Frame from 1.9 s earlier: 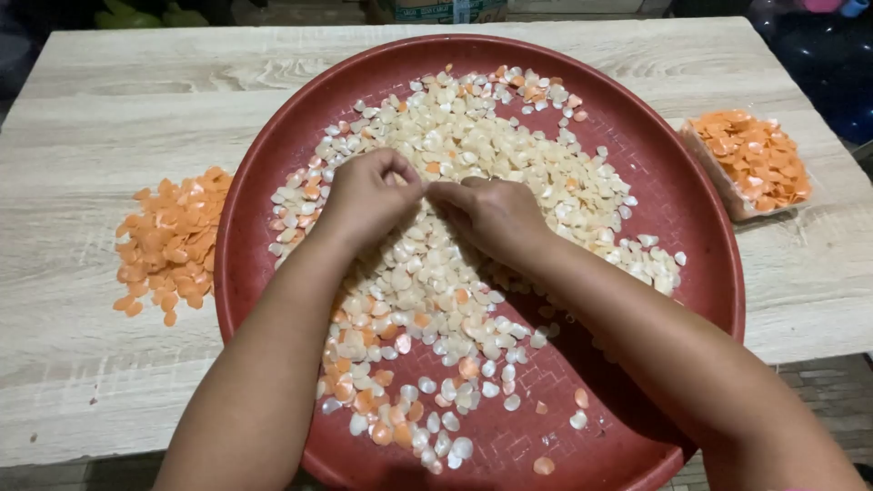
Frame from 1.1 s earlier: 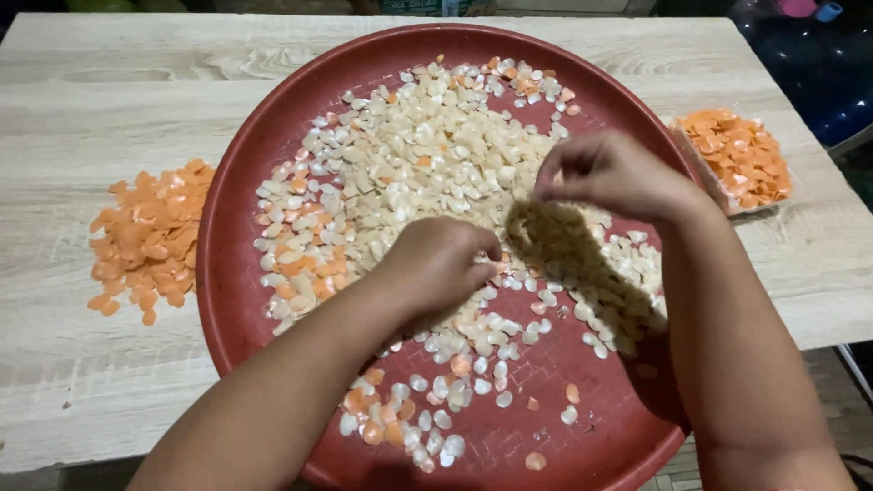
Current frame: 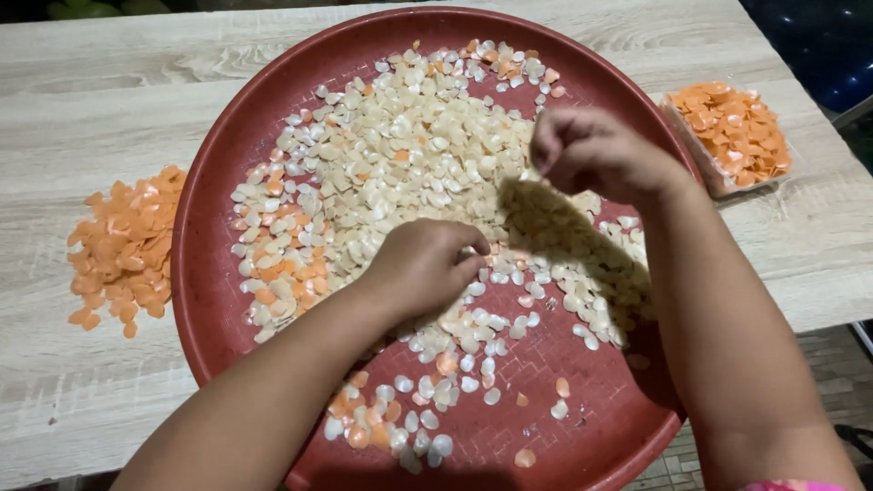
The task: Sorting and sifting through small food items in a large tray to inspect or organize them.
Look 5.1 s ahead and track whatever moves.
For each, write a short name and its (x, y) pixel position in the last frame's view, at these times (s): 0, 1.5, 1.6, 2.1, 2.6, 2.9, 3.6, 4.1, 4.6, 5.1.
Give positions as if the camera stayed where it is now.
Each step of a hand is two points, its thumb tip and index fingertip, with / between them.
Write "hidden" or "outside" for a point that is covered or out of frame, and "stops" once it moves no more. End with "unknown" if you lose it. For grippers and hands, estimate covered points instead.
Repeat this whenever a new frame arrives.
left hand: (480, 266)/(486, 261) (468, 289)/(465, 281) (469, 289)/(463, 280) (471, 287)/(476, 283) (400, 165)/(403, 182) (392, 140)/(401, 165) (444, 196)/(449, 189) (450, 235)/(455, 224) (415, 180)/(410, 184) (400, 178)/(414, 181)
right hand: (564, 169)/(552, 152) (530, 269)/(531, 253) (533, 275)/(534, 257) (511, 248)/(517, 243) (461, 293)/(456, 287) (439, 305)/(444, 297) (534, 137)/(509, 133) (499, 288)/(487, 292) (542, 256)/(530, 255) (538, 198)/(527, 200)

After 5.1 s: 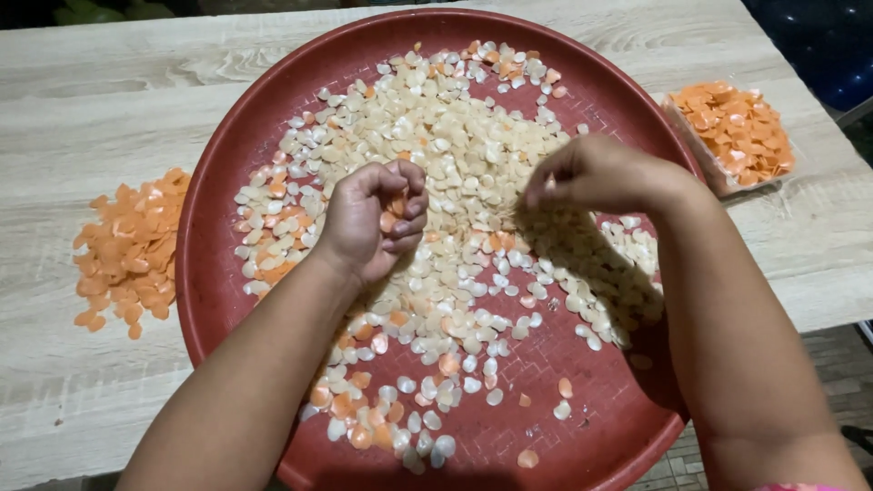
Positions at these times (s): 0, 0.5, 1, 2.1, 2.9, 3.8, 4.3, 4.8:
left hand: (399, 180)/(414, 184) (400, 166)/(425, 177) (417, 179)/(439, 186) (433, 246)/(444, 242) (441, 255)/(444, 249) (430, 201)/(434, 192) (426, 212)/(419, 218) (438, 203)/(437, 206)
right hand: (538, 199)/(527, 201) (525, 218)/(521, 215) (493, 173)/(477, 152) (476, 238)/(468, 230) (510, 154)/(505, 166) (499, 173)/(498, 171) (537, 151)/(525, 141) (490, 246)/(474, 237)

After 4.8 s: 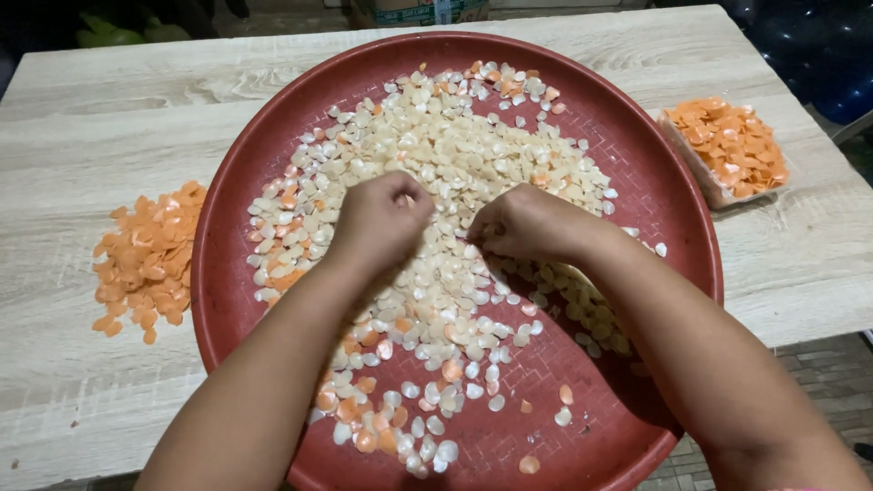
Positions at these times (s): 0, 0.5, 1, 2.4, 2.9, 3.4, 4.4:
heap of cream and orange chips: (439, 203) (439, 203) (439, 203) (439, 203) (439, 203) (439, 203) (432, 238)
left hand: (439, 213)/(439, 216) (410, 177)/(420, 197) (414, 166)/(431, 192) (598, 280)/(593, 282) (665, 202)/(648, 233) (263, 97)/(306, 138) (183, 143)/(168, 151)
right hand: (489, 254)/(475, 246) (473, 226)/(471, 229) (500, 279)/(492, 261) (344, 331)/(314, 297) (575, 278)/(565, 254) (568, 225)/(569, 216) (352, 408)/(315, 389)

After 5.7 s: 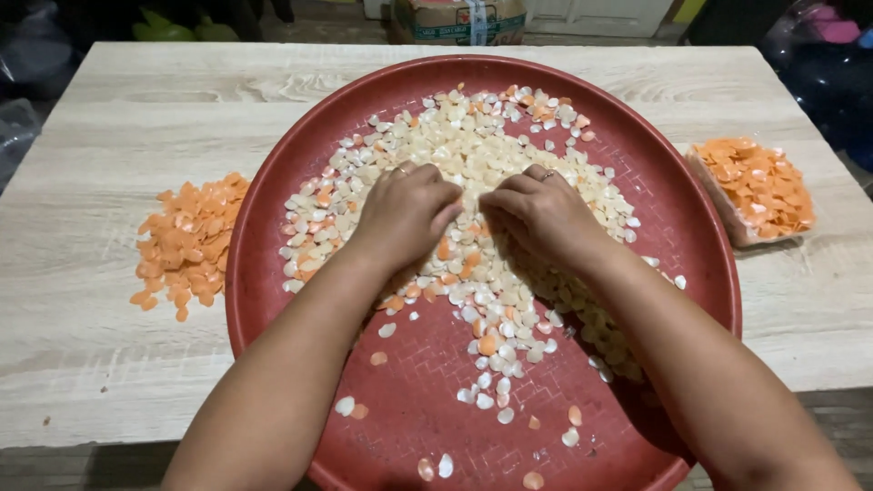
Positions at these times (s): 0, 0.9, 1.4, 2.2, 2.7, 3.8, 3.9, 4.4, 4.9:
handful of orange chips: hidden hidden (564, 185) (528, 200) (506, 208) hidden hidden (571, 167) (571, 176)
left hand: (457, 212)/(457, 202) (446, 259)/(440, 250) (454, 260)/(446, 250) (473, 239)/(479, 230) (477, 242)/(480, 234) (432, 240)/(428, 238) (430, 239)/(429, 238) (464, 252)/(465, 248) (471, 269)/(467, 265)
right hand: (493, 212)/(486, 203) (490, 242)/(483, 224) (569, 171)/(561, 159) (518, 229)/(513, 221) (515, 223)/(507, 207) (529, 221)/(538, 215) (534, 223)/(543, 216) (578, 150)/(577, 150) (542, 207)/(546, 206)

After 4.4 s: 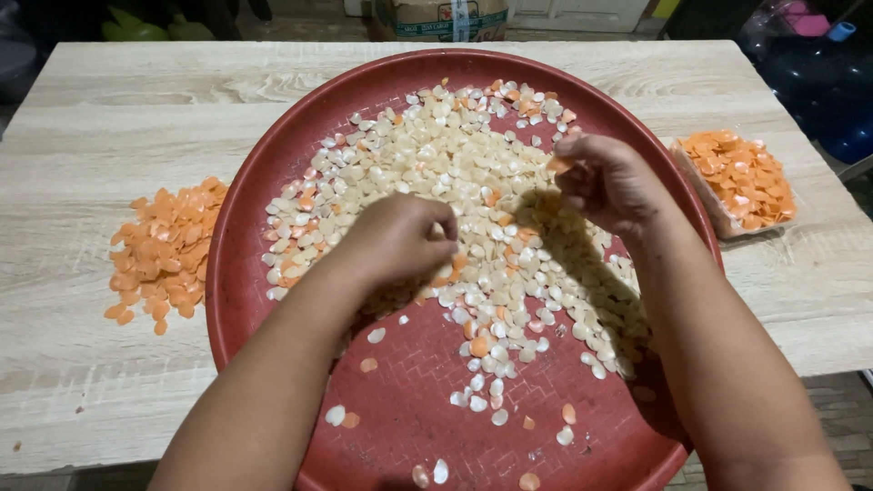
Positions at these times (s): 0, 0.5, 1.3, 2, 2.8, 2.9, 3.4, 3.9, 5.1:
handful of orange chips: (558, 165) (558, 174) (559, 187) hidden hidden hidden (645, 161) outside hidden
left hand: (452, 254)/(454, 250) (460, 271)/(456, 266) (439, 192)/(450, 192) (451, 290)/(453, 278) (460, 270)/(459, 262) (464, 266)/(460, 260) (420, 179)/(418, 185) (374, 141)/(380, 158) (432, 160)/(432, 174)
right hand: (565, 147)/(563, 147) (530, 205)/(534, 204) (540, 163)/(537, 166) (501, 203)/(499, 192) (543, 246)/(539, 232) (541, 241)/(536, 229) (638, 135)/(635, 134) outside outside

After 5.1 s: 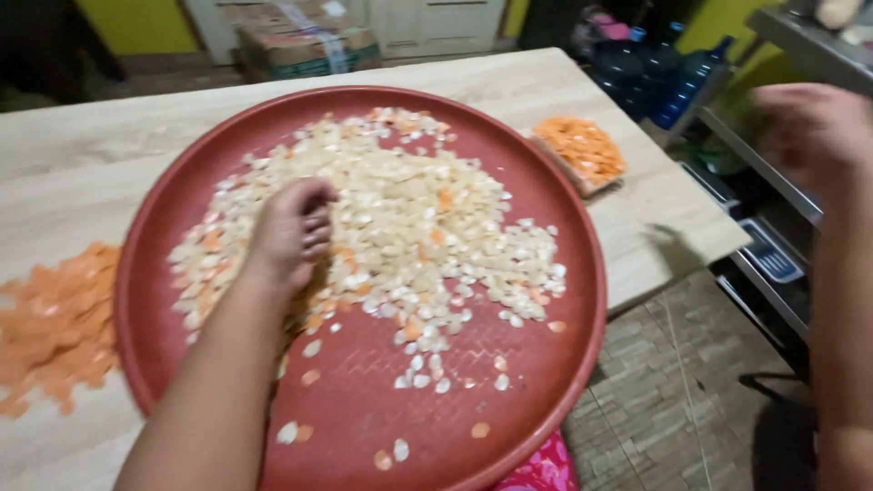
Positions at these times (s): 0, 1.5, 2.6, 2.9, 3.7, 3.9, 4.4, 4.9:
left hand: (325, 188)/(328, 200) (423, 265)/(427, 259) (364, 218)/(365, 227) (355, 209)/(358, 216) (422, 256)/(427, 246) (423, 262)/(424, 255) (342, 221)/(341, 214) (410, 266)/(414, 256)
right hand: (758, 101)/(774, 110) (499, 161)/(499, 167) (445, 190)/(445, 193) (480, 160)/(486, 179) (436, 239)/(429, 225) (439, 253)/(429, 238) (434, 250)/(426, 238) (431, 260)/(420, 249)

